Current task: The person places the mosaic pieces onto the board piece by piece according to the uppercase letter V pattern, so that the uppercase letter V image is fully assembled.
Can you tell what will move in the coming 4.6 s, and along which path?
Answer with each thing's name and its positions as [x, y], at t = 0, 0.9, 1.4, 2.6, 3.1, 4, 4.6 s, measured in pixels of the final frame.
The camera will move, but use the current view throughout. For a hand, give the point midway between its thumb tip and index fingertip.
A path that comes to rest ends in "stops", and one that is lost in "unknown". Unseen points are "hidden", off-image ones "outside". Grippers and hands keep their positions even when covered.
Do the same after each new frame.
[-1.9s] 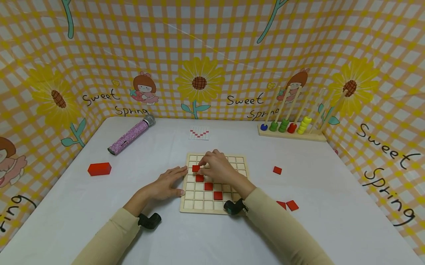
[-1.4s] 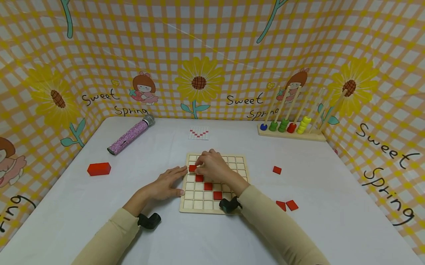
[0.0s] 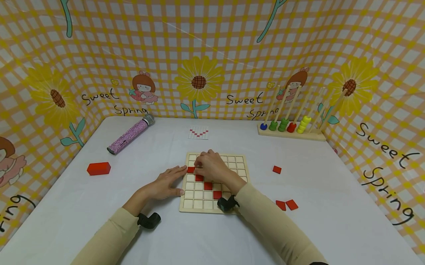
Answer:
right hand: [206, 169] [227, 166] [245, 167] [275, 165] [280, 166] [288, 169] [289, 170]

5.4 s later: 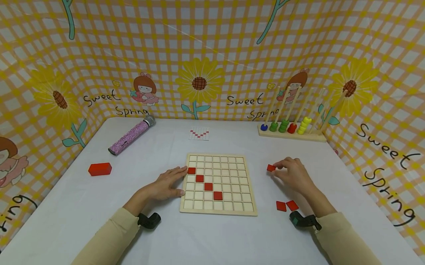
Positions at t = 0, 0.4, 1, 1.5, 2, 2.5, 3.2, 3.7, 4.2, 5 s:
red square mosaic tile: [271, 169] [262, 172] [249, 178] [240, 184] [233, 185] [229, 186] stops
right hand: [283, 169] [274, 172] [262, 179] [253, 184] [246, 185] [242, 186] [240, 187] [239, 188] [239, 187] [251, 179]

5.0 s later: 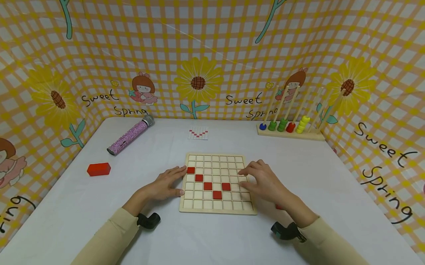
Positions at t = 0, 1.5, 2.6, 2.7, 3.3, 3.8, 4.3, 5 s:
red square mosaic tile: [279, 207] [279, 207] [280, 205] [280, 205] [279, 203] [270, 198] [258, 192] [247, 186]
right hand: [250, 179] [285, 195] [293, 204] [293, 204] [292, 203] [283, 199] [272, 192] [260, 186]

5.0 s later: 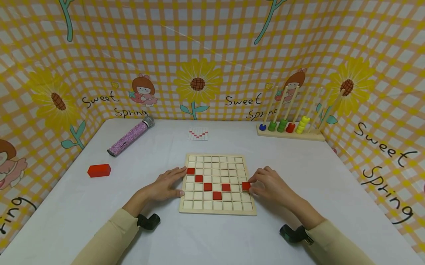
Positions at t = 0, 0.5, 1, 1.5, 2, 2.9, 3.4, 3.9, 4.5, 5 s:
red square mosaic tile: [246, 186] [239, 182] [237, 180] stops
right hand: [259, 186] [253, 182] [250, 180] [248, 179] [247, 179] [252, 177] [262, 180] [279, 190] [293, 201] [298, 205]

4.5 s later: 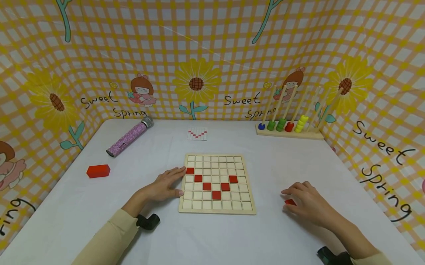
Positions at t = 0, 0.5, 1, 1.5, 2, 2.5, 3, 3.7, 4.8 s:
red square mosaic tile: [290, 202] [291, 204] [291, 205] [289, 204] [274, 195] [260, 186] [250, 181] [245, 175] hidden
right hand: [292, 200] [297, 203] [303, 205] [301, 204] [287, 196] [273, 187] [264, 181] [257, 175] unknown

